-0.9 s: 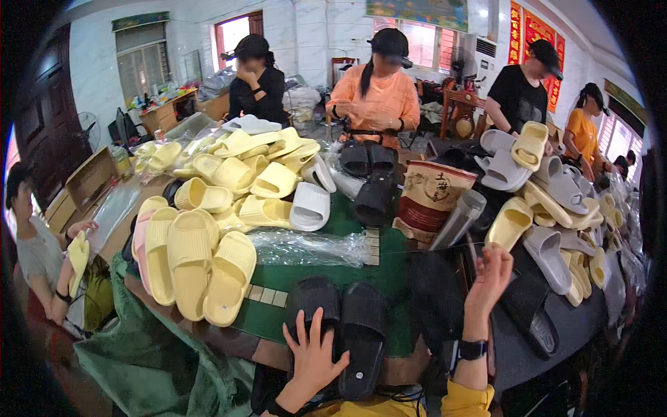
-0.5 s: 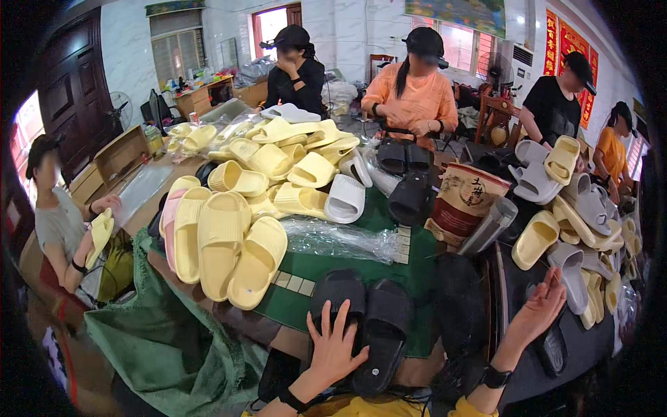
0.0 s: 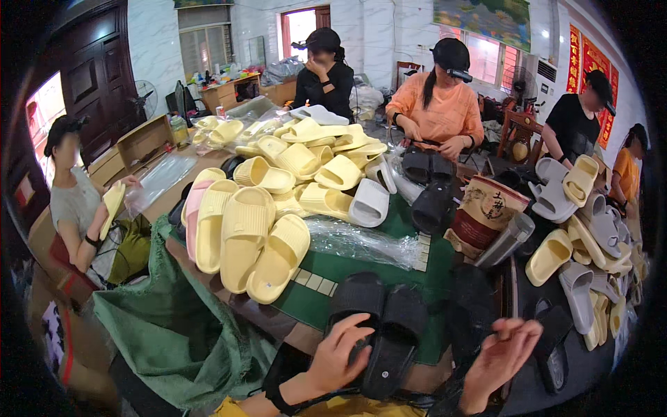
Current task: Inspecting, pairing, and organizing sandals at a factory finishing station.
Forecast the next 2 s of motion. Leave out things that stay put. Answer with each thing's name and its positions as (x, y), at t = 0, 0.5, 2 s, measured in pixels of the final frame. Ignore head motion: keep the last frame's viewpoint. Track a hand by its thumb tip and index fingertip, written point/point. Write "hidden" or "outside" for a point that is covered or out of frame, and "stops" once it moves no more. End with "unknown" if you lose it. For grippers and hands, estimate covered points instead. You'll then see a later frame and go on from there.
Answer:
left hand: (368, 347)/(370, 333) (366, 366)/(370, 356) (359, 341)/(348, 342)
right hand: (522, 336)/(521, 324) (489, 375)/(487, 367) (395, 361)/(393, 339)

